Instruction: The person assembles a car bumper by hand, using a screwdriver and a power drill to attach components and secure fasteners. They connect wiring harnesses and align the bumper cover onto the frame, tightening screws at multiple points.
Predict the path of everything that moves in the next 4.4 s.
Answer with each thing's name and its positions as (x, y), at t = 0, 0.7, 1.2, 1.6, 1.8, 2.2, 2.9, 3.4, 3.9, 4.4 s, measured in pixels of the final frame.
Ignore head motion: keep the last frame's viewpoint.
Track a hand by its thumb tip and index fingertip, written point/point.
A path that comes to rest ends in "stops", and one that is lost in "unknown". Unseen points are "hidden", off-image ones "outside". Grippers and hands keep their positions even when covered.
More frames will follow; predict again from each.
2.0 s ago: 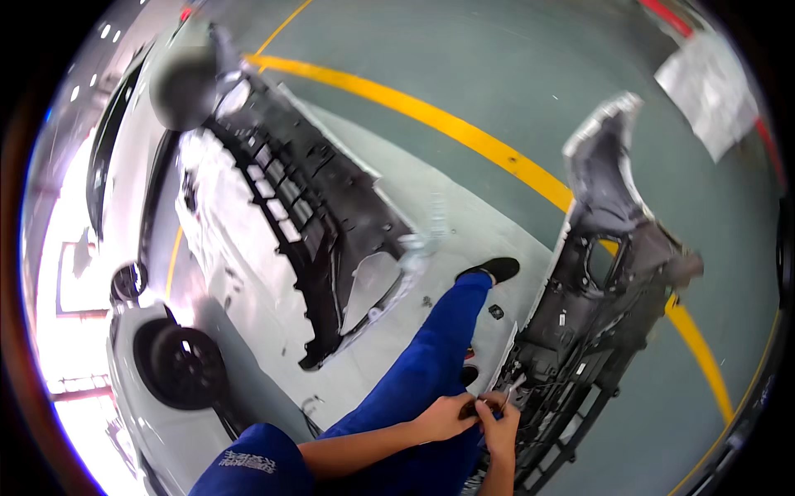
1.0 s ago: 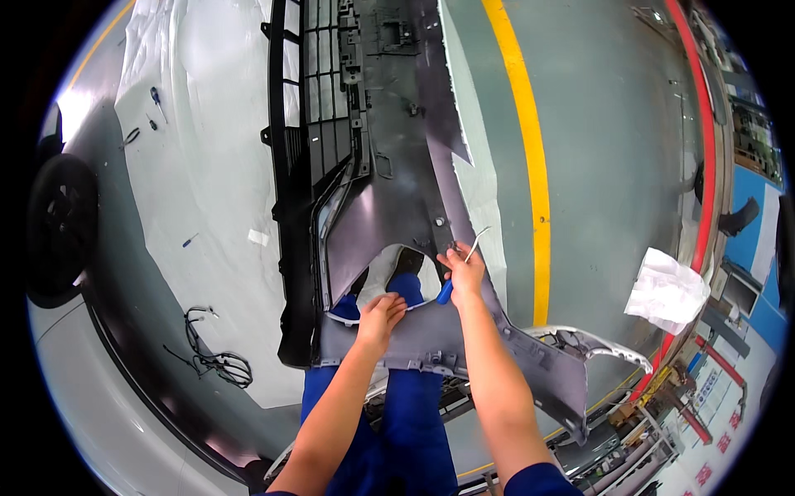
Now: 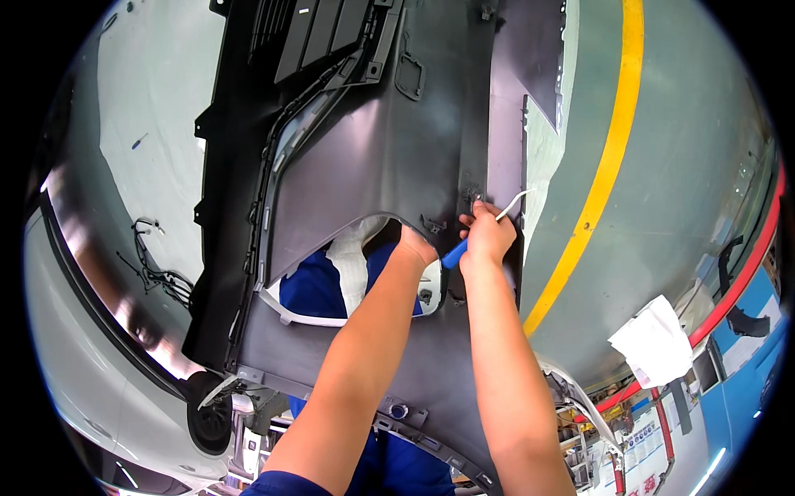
blue-handled trim clip pry tool: (484, 229) (483, 218) (520, 187) (506, 175) (505, 170) (502, 181) (514, 190) (511, 221) (507, 221) (507, 214)
small black parking sensor: (476, 206) (468, 200) (472, 185) (465, 195) stops
right hand: (478, 202)/(475, 203) (477, 190)/(475, 201) (491, 180)/(492, 178) (489, 193)/(484, 191) (488, 185)/(483, 182) (484, 192)/(482, 183) (484, 191)/(494, 182) (486, 188)/(490, 200) (485, 190)/(485, 199) (480, 190)/(487, 194)

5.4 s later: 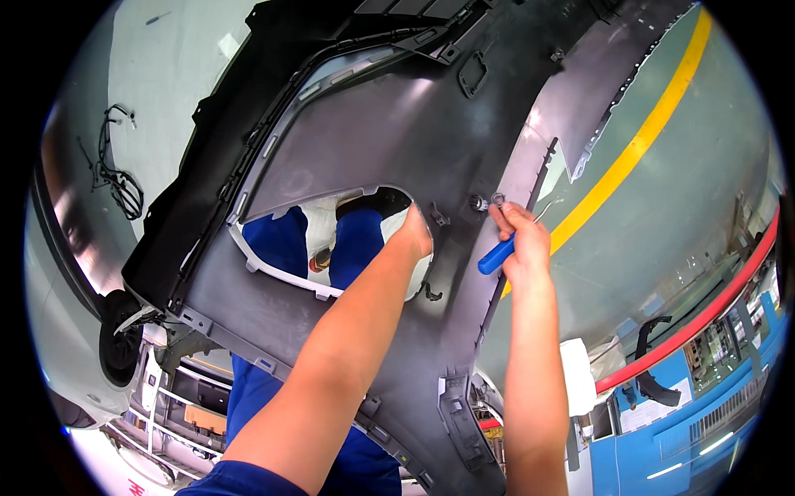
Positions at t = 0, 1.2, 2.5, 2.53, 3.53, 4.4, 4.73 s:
blue-handled trim clip pry tool: (517, 238) (489, 236) (457, 243) (450, 240) (382, 431) (482, 398) (493, 394)
small black parking sensor: (497, 201) (475, 204) (487, 212) (487, 212) hidden hidden hidden
left hand: (430, 176)/(463, 187) (433, 179)/(465, 193) (411, 202)/(420, 207) (402, 207)/(410, 212) (289, 459)/(287, 450) (478, 404)/(489, 398) (481, 398)/(490, 397)
right hand: (507, 203)/(507, 202) (489, 197)/(481, 207) (462, 218)/(451, 228) (454, 223)/(443, 232) (384, 435)/(370, 432) (482, 392)/(488, 395) (489, 389)/(495, 387)

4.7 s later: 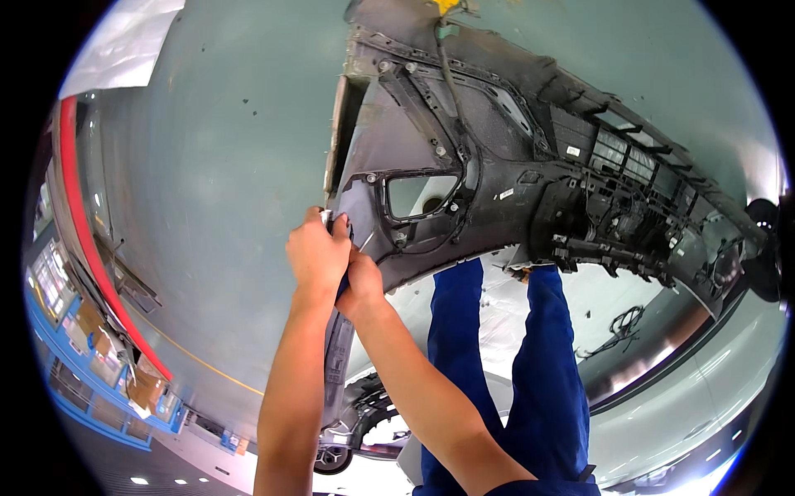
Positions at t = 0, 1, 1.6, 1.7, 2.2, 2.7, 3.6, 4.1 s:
blue-handled trim clip pry tool: (344, 275) (402, 253) (396, 349) (385, 352) (373, 353) (382, 362) (438, 251) (591, 413)
small black parking sensor: hidden (379, 248) (380, 373) (378, 378) (362, 380) (366, 380) (443, 406) (572, 423)
black bumper wiring harness: (404, 253) (385, 262) (356, 298) (355, 298) (353, 297) (353, 294) (378, 285) (384, 376)
left hand: (342, 216)/(325, 221) (337, 215)/(313, 206) (394, 369)/(382, 355) (386, 377)/(385, 364) (376, 379)/(373, 364) (378, 374)/(382, 368) (450, 413)/(452, 400) (577, 426)/(566, 420)
right hand: (343, 242)/(328, 234) (378, 225)/(377, 233) (387, 355)/(371, 341) (382, 366)/(366, 354) (378, 363)/(369, 360) (387, 367)/(368, 362) (414, 261)/(409, 242) (576, 419)/(575, 411)

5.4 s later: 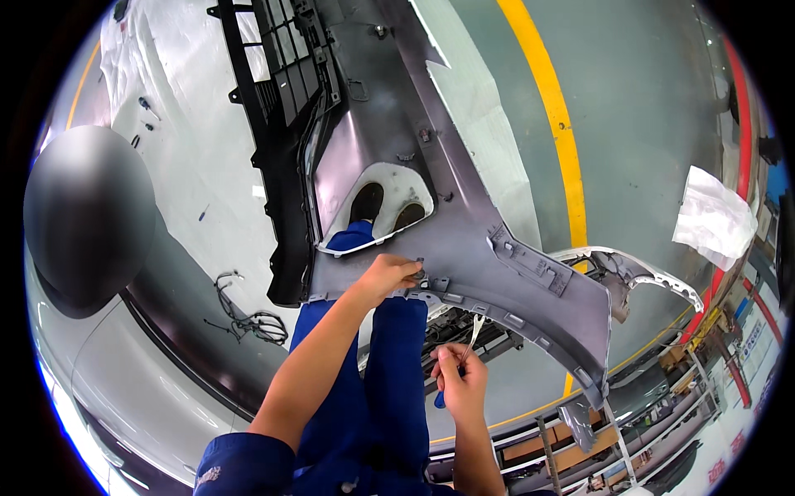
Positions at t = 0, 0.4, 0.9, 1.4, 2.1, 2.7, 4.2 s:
blue-handled trim clip pry tool: (460, 363) (457, 361) (454, 371) (448, 311) (459, 274) (460, 273) (458, 285)
clean white bumper cover with black grille: (366, 124) (366, 124) (366, 124) (367, 137) (329, 156) (334, 166) (340, 149)
small black parking sensor: (419, 272) (422, 280) (423, 281) (426, 280) (435, 282) stops
left hand: (421, 265)/(418, 270) (427, 268)/(418, 278) (421, 276)/(392, 251) (424, 279)/(400, 243) (414, 284)/(437, 286) (418, 280)/(433, 281) (434, 276)/(437, 283)
right hand: (440, 353)/(434, 353) (436, 362)/(435, 363) (438, 360)/(433, 369) (427, 298)/(427, 301) (426, 270)/(442, 280) (433, 277)/(445, 277) (447, 287)/(437, 287)

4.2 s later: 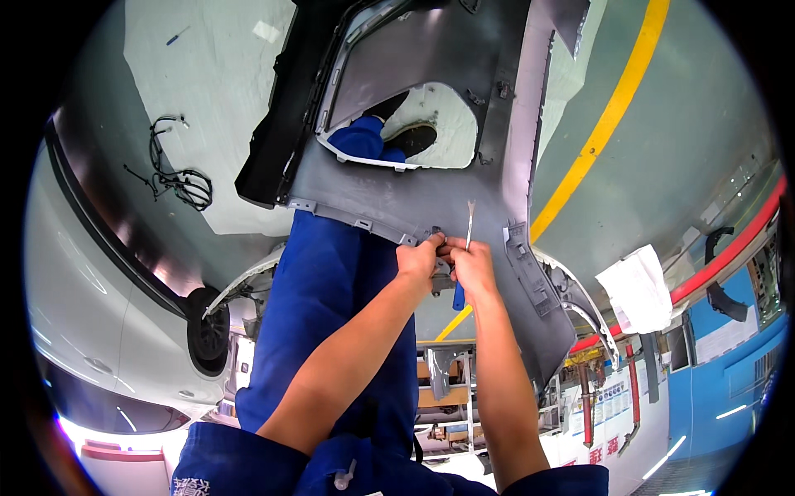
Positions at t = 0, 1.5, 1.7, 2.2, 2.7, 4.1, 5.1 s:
blue-handled trim clip pry tool: (465, 254) (456, 253) (446, 247) (359, 326) (343, 271) (403, 291) (410, 319)
clean white bumper cover with black grille: (435, 50) (440, 52) (470, 55) (464, 81) (577, 16) outside (573, 35)
small black parking sensor: (441, 244) (438, 239) (434, 237) (411, 220) (427, 227) (405, 176) (446, 268)
left hand: (441, 231)/(438, 238) (436, 232)/(431, 239) (433, 230)/(426, 239) (402, 228)/(426, 210) (417, 237)/(439, 218) (472, 181)/(452, 151) (462, 272)/(482, 249)
right hand: (453, 252)/(440, 244) (448, 249)/(440, 243) (444, 249)/(443, 239) (360, 318)/(365, 314) (342, 273)/(343, 269) (412, 276)/(437, 263) (396, 286)/(422, 267)

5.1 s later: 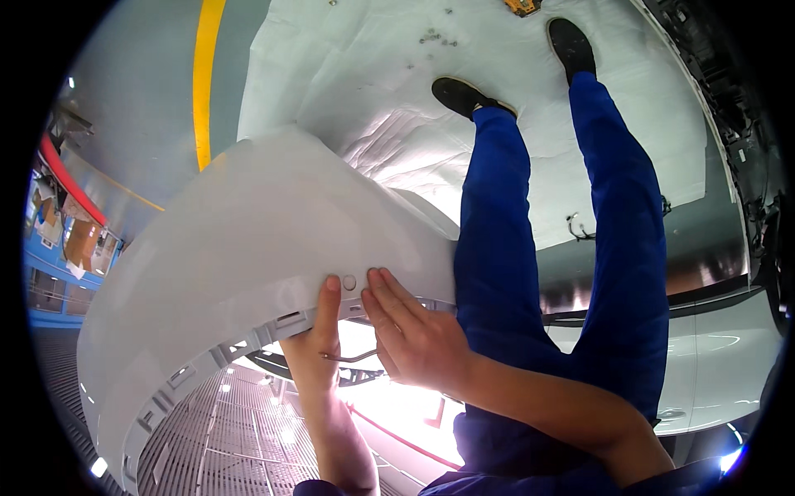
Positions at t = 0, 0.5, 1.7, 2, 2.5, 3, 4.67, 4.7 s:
blue-handled trim clip pry tool: (370, 355) (368, 348) (384, 346) (393, 339) (404, 310) (459, 266) (594, 319) (597, 319)
clean white bumper cover with black grille: (273, 242) (271, 229) (257, 243) (257, 259) (263, 240) (260, 222) (295, 244) (297, 247)
left hand: (332, 276)/(311, 260) (327, 270)/(310, 251) (330, 275)/(347, 272) (358, 285)/(338, 270) (343, 246)/(365, 251) (374, 212)/(397, 218) (516, 270)/(501, 241) (515, 268)/(502, 243)
right hand: (388, 325)/(373, 292) (388, 326)/(370, 286) (394, 323)/(381, 286) (398, 328)/(384, 286) (414, 307)/(392, 271) (474, 276)/(469, 254) (595, 336)/(599, 328) (600, 333)/(603, 324)

